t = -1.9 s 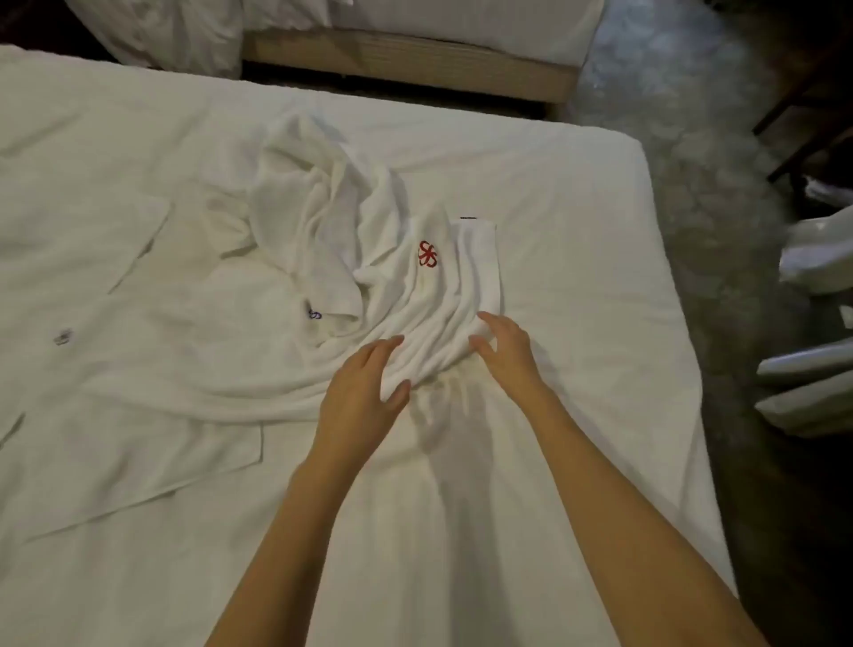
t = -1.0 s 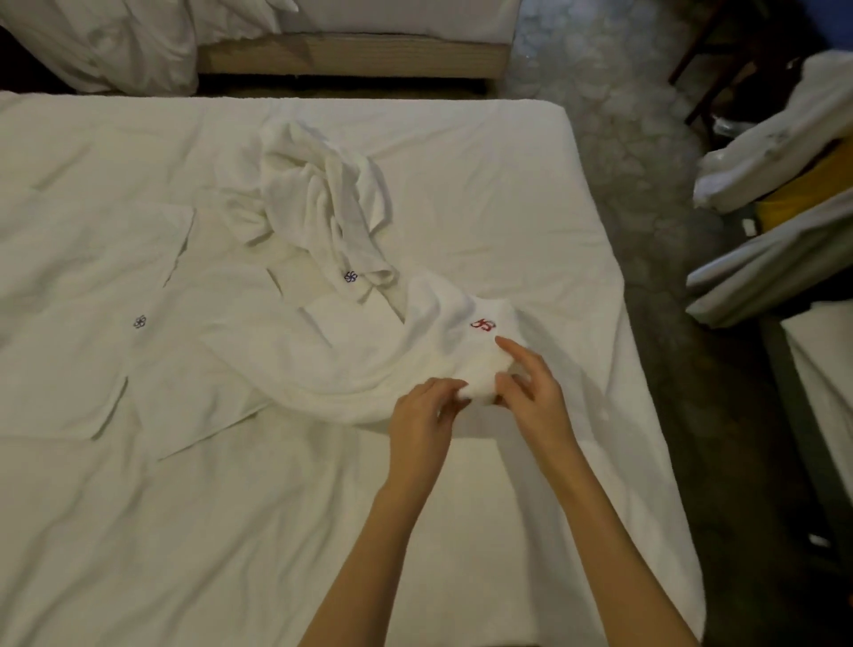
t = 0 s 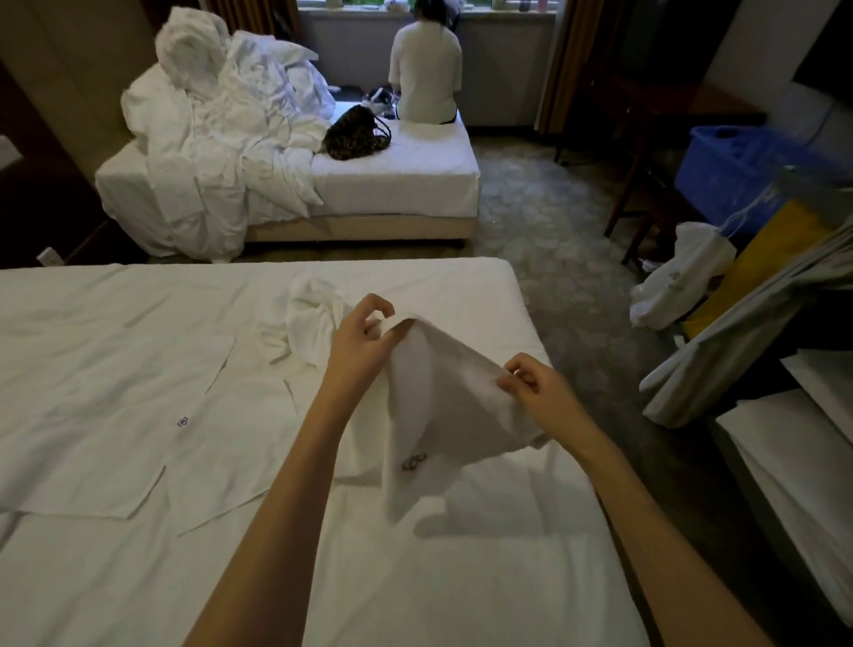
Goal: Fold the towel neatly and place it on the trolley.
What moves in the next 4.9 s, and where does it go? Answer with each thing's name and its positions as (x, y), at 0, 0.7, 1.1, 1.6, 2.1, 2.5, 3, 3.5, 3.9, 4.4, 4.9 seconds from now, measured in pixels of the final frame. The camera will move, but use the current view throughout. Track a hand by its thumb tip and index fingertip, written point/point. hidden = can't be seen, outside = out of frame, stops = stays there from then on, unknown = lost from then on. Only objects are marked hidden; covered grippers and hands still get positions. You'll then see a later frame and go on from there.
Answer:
white towel with red flower: (446, 407) (412, 421) (429, 449) (426, 465) (443, 444) (441, 432) (403, 464) (423, 440) (397, 454) (380, 410) (313, 392)
left hand: (406, 314)/(399, 318) (396, 334)/(395, 333) (387, 386)/(389, 392) (440, 373)/(424, 381) (389, 398)/(371, 417) (427, 374)/(436, 354) (418, 399)/(407, 347) (414, 341)/(406, 331) (408, 340)/(417, 332) (365, 310)/(386, 286) (264, 243)/(284, 210)
right hand: (495, 372)/(503, 385) (422, 332)/(430, 342) (487, 322)/(492, 335) (432, 381)/(442, 380) (492, 354)/(499, 350) (456, 389)/(442, 367) (432, 361)/(442, 361) (429, 352)/(442, 355) (422, 349)/(436, 354) (397, 361)/(407, 340) (386, 409)/(392, 408)

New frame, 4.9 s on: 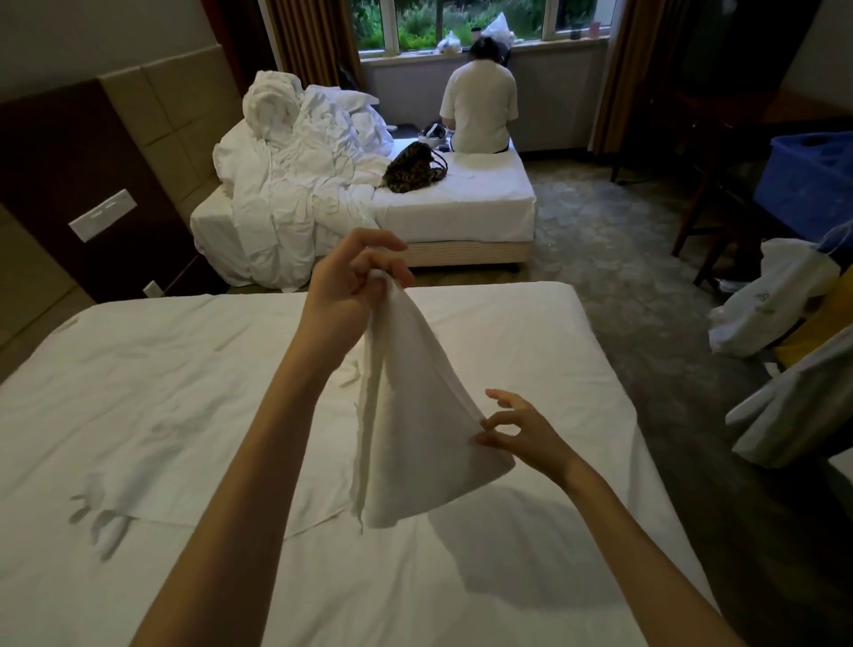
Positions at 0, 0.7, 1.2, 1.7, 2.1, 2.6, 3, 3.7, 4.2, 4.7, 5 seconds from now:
white towel with red flower: (416, 420) (464, 427) (501, 393) (480, 593) (486, 614) (488, 585) (486, 586) (465, 565) (438, 568) (464, 578) (577, 625)
left hand: (375, 282)/(400, 252) (350, 351)/(380, 331) (390, 320)/(392, 301) (342, 616)/(339, 603) (367, 628)/(364, 626) (399, 512)/(394, 507) (407, 512)/(400, 500) (527, 572)/(515, 559) (398, 571)/(393, 567) (433, 579)/(417, 564) (536, 623)/(518, 593)
right hand: (473, 439)/(479, 437) (599, 396)/(596, 390) (636, 362)/(642, 365) outside outside (569, 526)/(569, 527) (561, 523)/(570, 512) (523, 562)/(514, 560) (431, 581)/(440, 542) (461, 591)/(472, 556) outside/(589, 610)

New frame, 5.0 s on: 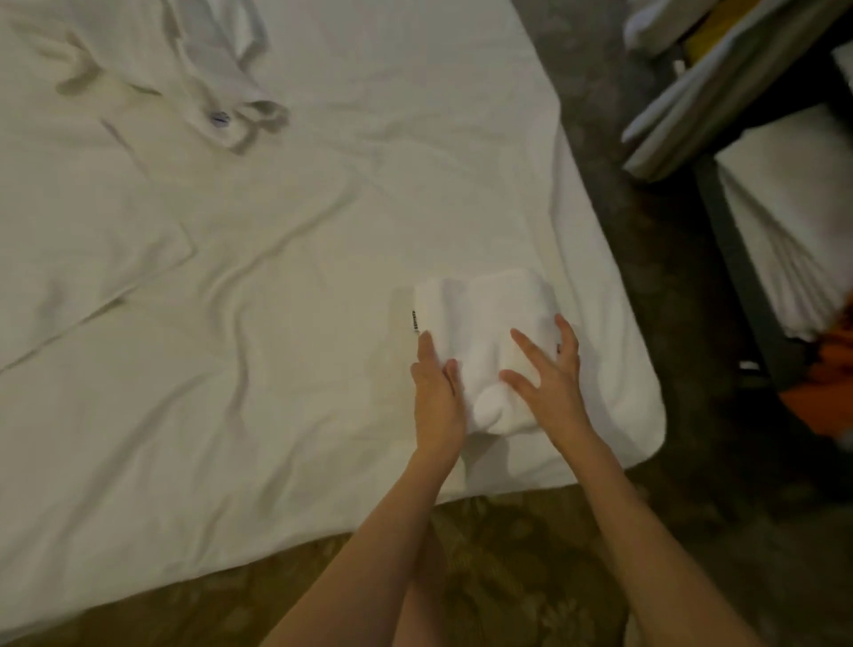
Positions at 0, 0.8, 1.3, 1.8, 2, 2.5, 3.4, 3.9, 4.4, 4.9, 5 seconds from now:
white washcloth with blue flower: (80, 233) (80, 233) (43, 225) (58, 296) (75, 305) (115, 288) (53, 238) (139, 239) (342, 340) (372, 369) (370, 374)
left hand: (446, 358)/(421, 331) (60, 331)/(42, 305) outside outside outside outside outside (95, 218)/(93, 205) (295, 303)/(287, 276) (329, 340)/(292, 293) (304, 314)/(265, 266)
right hand: (504, 368)/(509, 328) (175, 284)/(171, 250) (183, 281)/(168, 267) (195, 315)/(189, 313) (207, 308)/(204, 311) (183, 201)/(185, 202) (100, 201)/(89, 173) (132, 234)/(104, 198) (352, 321)/(385, 278) (363, 365)/(387, 334) (350, 340)/(371, 310)

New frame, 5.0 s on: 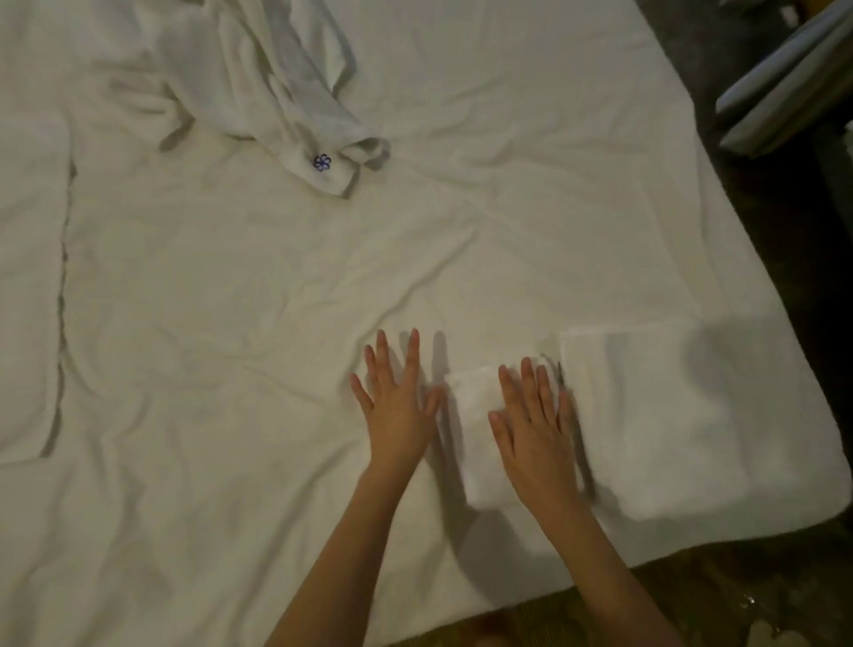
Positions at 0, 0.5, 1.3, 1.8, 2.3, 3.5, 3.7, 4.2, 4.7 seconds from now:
white washcloth with blue flower: (293, 100) (293, 100) (320, 142) (427, 142) (423, 88) (464, 90) (405, 108) (260, 76) (302, 402)
left hand: (437, 377)/(396, 331) (296, 266)/(275, 237) (296, 117)/(304, 131) (203, 79)/(142, 115) outside unknown
right hand: (495, 407)/(508, 367) (338, 227)/(337, 191) (334, 104)/(319, 88) unknown

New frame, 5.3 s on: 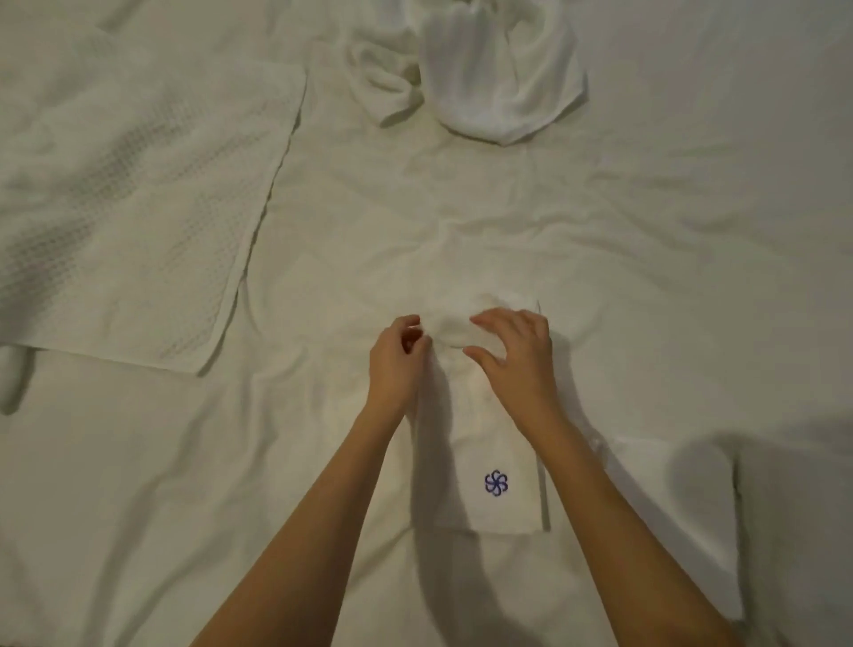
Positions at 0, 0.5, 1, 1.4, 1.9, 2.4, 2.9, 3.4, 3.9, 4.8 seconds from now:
white washcloth with blue flower: (482, 414) (472, 401) (481, 388) (484, 387) (483, 396) (494, 321) (511, 342) (683, 539) (686, 530) hidden
left hand: (421, 336)/(420, 318) (432, 320)/(421, 303) (447, 291)/(449, 269) (444, 369)/(420, 333) (422, 465)/(433, 455) (468, 297)/(450, 269) (479, 341)/(475, 311) (639, 558)/(645, 500) (593, 415)/(584, 357) (454, 178)/(452, 146)
right hand: (464, 347)/(473, 320) (437, 291)/(443, 290) (471, 290)/(488, 280) (489, 389)/(502, 345) (506, 489)/(509, 470) (496, 320)/(535, 273) (534, 347)/(532, 319) (710, 548)/(725, 506) (660, 427)/(679, 388) (525, 149)/(514, 136)

